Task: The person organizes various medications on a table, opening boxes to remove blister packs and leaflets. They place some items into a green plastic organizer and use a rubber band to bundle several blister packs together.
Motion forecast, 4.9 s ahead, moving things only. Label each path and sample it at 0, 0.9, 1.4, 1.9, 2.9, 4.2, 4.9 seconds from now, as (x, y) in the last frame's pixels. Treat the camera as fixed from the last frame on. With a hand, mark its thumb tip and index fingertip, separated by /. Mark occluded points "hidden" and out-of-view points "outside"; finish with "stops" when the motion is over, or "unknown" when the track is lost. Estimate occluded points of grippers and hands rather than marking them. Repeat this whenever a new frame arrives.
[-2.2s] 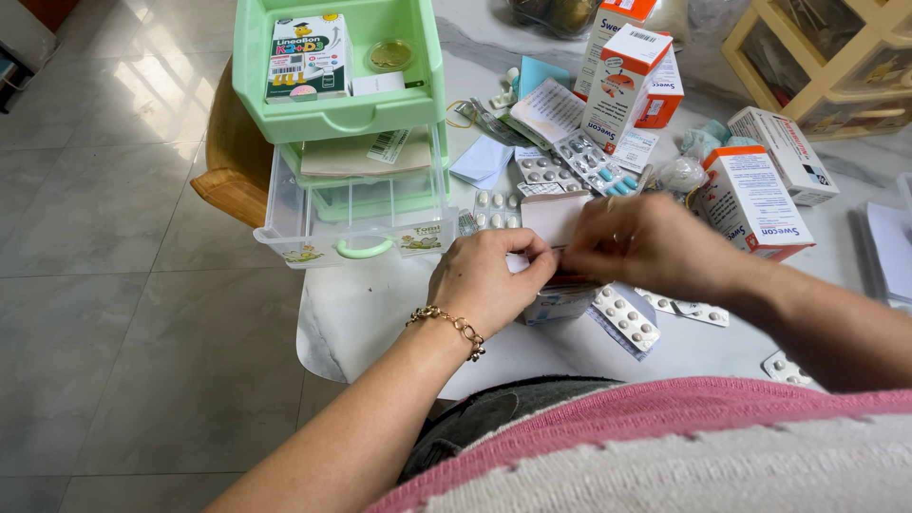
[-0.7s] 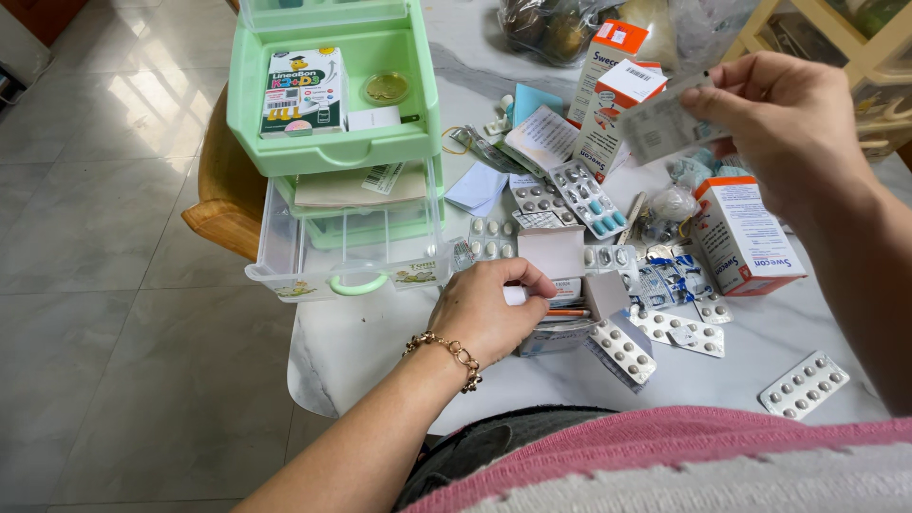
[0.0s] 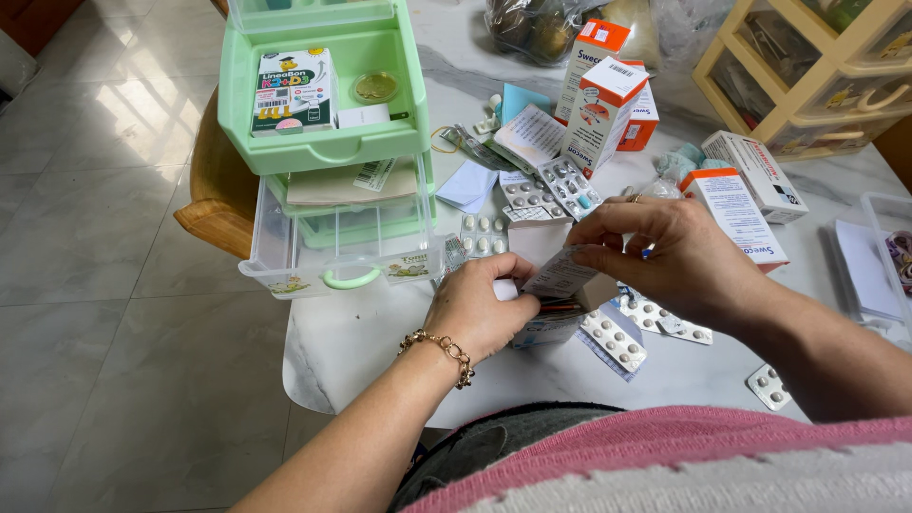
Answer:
left hand: (534, 305)/(536, 283) (540, 303)/(538, 281) (538, 289)/(531, 278) (531, 285)/(533, 282) (529, 289)/(533, 274) (553, 305)/(533, 281) (560, 316)/(535, 278)
right hand: (590, 260)/(578, 247) (556, 298)/(548, 284) (566, 294)/(560, 280) (570, 296)/(560, 283) (566, 296)/(562, 282) (564, 300)/(557, 283) (557, 318)/(563, 300)

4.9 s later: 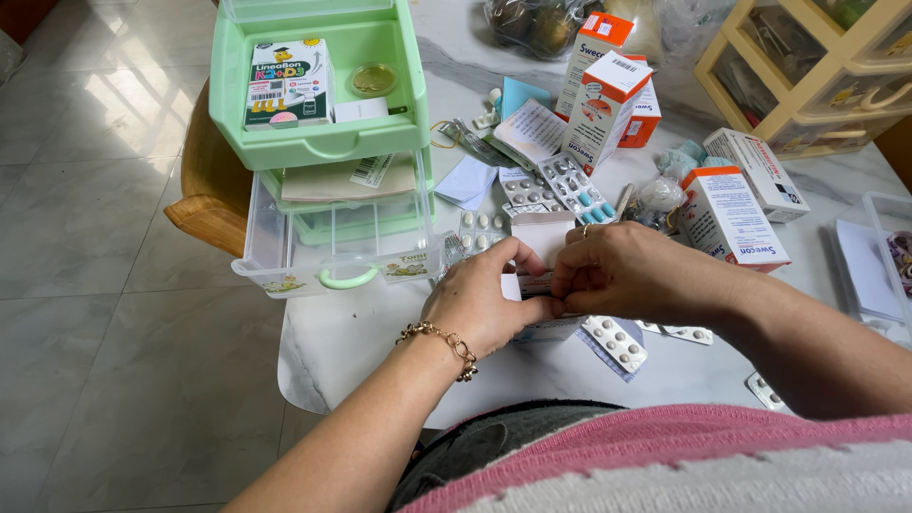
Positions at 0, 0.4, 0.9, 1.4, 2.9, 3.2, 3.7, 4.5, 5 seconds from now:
left hand: (559, 313)/(534, 274) (564, 322)/(531, 275) (565, 325)/(532, 276) (543, 324)/(510, 227) (545, 316)/(533, 279) (544, 309)/(540, 293) (531, 307)/(538, 296) (524, 328)/(539, 314) (529, 328)/(527, 313)
right hand: (555, 315)/(561, 296) (564, 309)/(562, 297) (560, 319)/(566, 302) (623, 233)/(616, 231) (580, 308)/(572, 280) (580, 315)/(571, 295) (587, 297)/(574, 255) (561, 306)/(552, 273) (551, 300)/(550, 279)

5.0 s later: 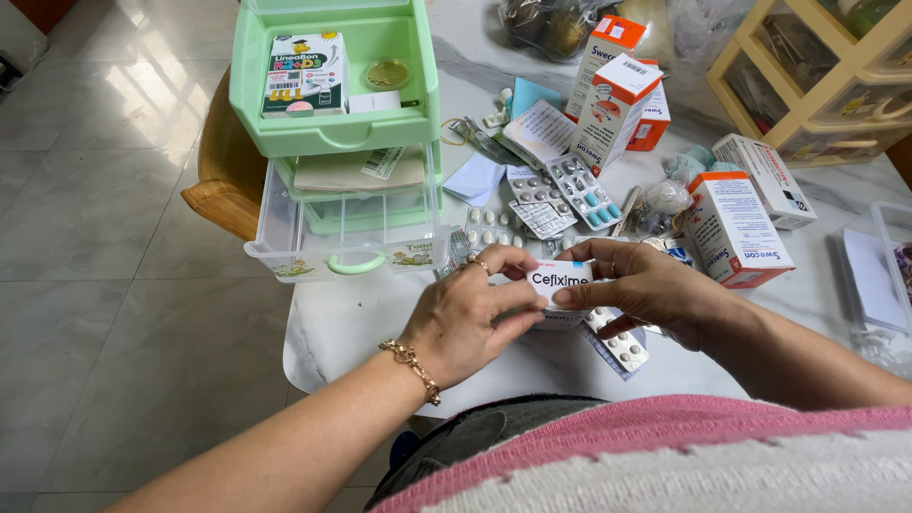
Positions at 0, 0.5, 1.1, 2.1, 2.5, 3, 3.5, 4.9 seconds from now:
white Cefixime box: (560, 292) (504, 201) (327, 100) (343, 203) (352, 193) (508, 245) (442, 237) (351, 165)
clear drawer with green handle: (351, 231) (351, 231) (351, 231) (363, 247) (366, 241) (338, 176) (352, 161) hidden
clear drawer with green handle: hidden hidden hidden hidden hidden (269, 214) (269, 214) (371, 202)
left hand: (534, 321)/(533, 307) (522, 212)/(496, 171) (292, 54)/(256, 43) (284, 199)/(263, 172) (307, 218)/(304, 196) (299, 186)/(224, 83) (315, 207)/(305, 165) (373, 241)/(379, 225)
right hand: (556, 295)/(555, 276) (620, 201)/(590, 223) (545, 204)/(531, 208) (361, 226)/(349, 178) (342, 166)/(364, 178) (521, 178)/(497, 195) (480, 211)/(476, 228) (440, 178)/(443, 169)

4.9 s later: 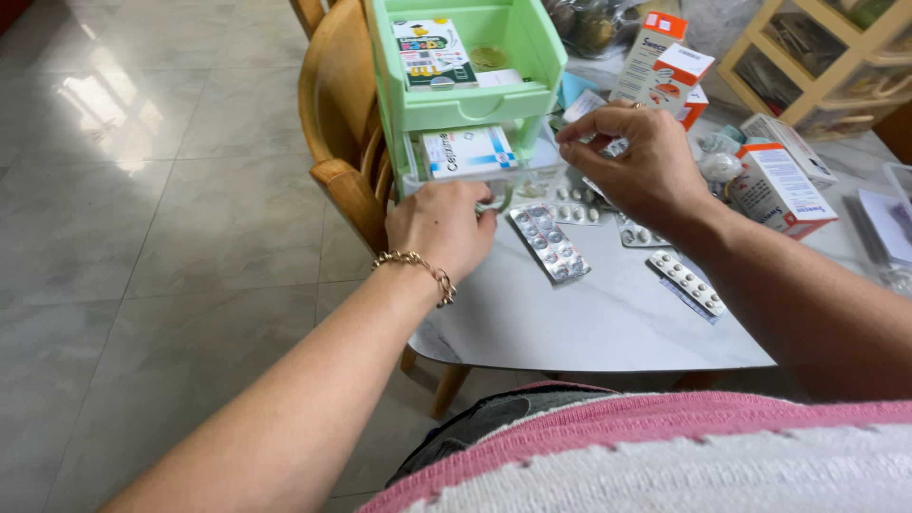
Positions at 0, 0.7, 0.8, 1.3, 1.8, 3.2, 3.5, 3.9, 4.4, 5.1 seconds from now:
clear drawer with green handle: (482, 180) (470, 167) (467, 174) (428, 170) stops
gray foil blister pack: (549, 242) (549, 242) (549, 242) (548, 242) (606, 222) (858, 232) stops
orange and white Swecon box: (777, 190) (777, 190) (777, 190) (786, 202) (826, 200) (629, 244) (645, 241) stops
blue and silver blister pack: (730, 234) (730, 234) (730, 234) (730, 234) (730, 234) (783, 244) (795, 223) (880, 194) (864, 209) (868, 209)
left hand: (489, 215)/(489, 202) (494, 221)/(485, 184) (511, 229)/(503, 192) (557, 280)/(539, 247) (611, 271)/(592, 242) (608, 265)/(542, 263) (688, 310)/(666, 304) (803, 199)/(774, 208) (779, 188)/(772, 203) (781, 187)/(774, 207)
right hand: (566, 152)/(562, 144) (643, 242)/(638, 238) (667, 246)/(660, 244) (773, 235)/(810, 194) (868, 210)/(843, 213) (752, 273)/(738, 222) (782, 238)/(772, 215) (863, 194)/(842, 205) (842, 222)/(818, 230) (847, 220)/(818, 228)

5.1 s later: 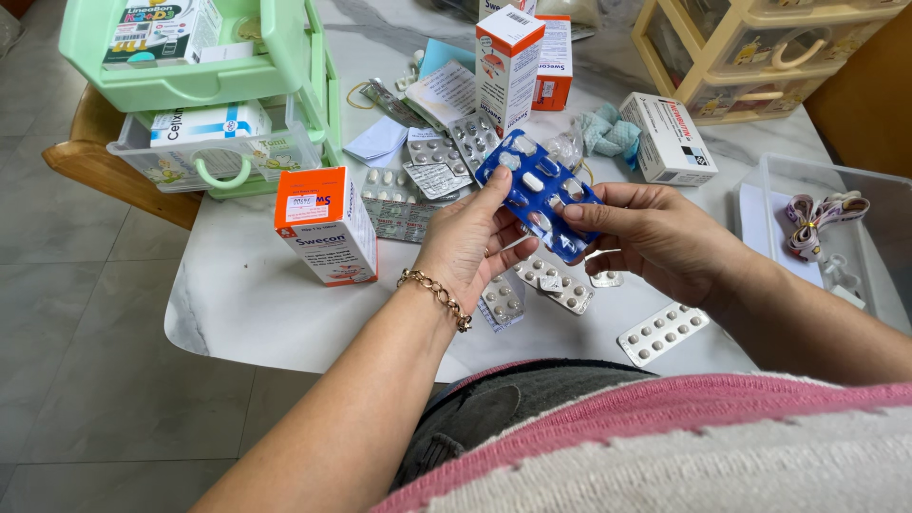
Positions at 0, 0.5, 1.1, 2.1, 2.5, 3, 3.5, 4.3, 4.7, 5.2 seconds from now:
blue and silver blister pack: (543, 197) (549, 209) (526, 211) outside (230, 28) stops
white round-pill blister pack: (554, 284) (554, 284) (554, 284) (554, 284) (554, 284) (554, 284) (544, 253) (550, 232) (539, 227) (519, 232)
left hand: (505, 170)/(518, 193) (487, 168)/(504, 211) (514, 154)/(496, 124) (206, 30)/outside (233, 48)/(231, 33) (491, 203)/(501, 193) (513, 314)/(476, 245) (523, 276)/(499, 210) (501, 216)/(499, 227) (509, 243)/(512, 232)
right hand: (578, 208)/(563, 217) (577, 217)/(569, 198) (585, 180)/(561, 173) (623, 193)/(605, 197) (620, 204)/(600, 206) (571, 294)/(584, 252) (580, 280)/(578, 245) (581, 256)/(589, 251) (589, 234)/(576, 232) (587, 229)/(577, 206)

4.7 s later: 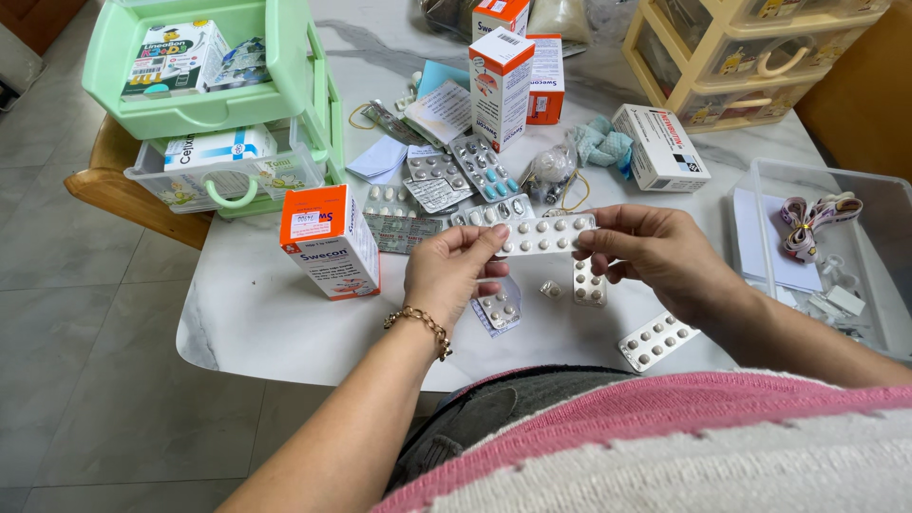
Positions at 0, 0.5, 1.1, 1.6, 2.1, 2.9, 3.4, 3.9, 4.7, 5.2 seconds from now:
white round-pill blister pack: (544, 235) (524, 241) (493, 233) (503, 239) (502, 234) (432, 232) (482, 250) (512, 253) (446, 244) (489, 248)
white round-pill blister pack: (589, 275) (589, 275) (580, 254) (571, 231) (540, 218) (445, 237) (491, 253) (519, 257) (473, 263) (529, 266)
white blister pack with paper slip: (497, 306) (497, 306) (497, 306) (497, 306) (497, 306) (520, 271) (541, 259) (548, 246) (485, 235) (551, 239)
white round-pill blister pack: (660, 339) (660, 339) (660, 339) (660, 339) (660, 339) (660, 339) (660, 339) (660, 339) (625, 241) (564, 250)
left hand: (504, 224)/(503, 235) (513, 251)/(516, 240) (493, 241)/(490, 237) (506, 247)/(506, 227) (509, 230)/(506, 218) (429, 213)/(432, 213) (461, 210)/(498, 228) (540, 241)/(540, 236) (480, 227)/(484, 231) (537, 238)/(538, 245)
right hand: (591, 240)/(579, 238) (589, 235)/(579, 213) (589, 283)/(600, 270) (602, 235)/(588, 244) (569, 226)/(556, 231) (527, 283)/(528, 273) (566, 234)/(542, 238) (614, 260)/(598, 240) (626, 230)/(624, 236) (578, 228)/(566, 238)

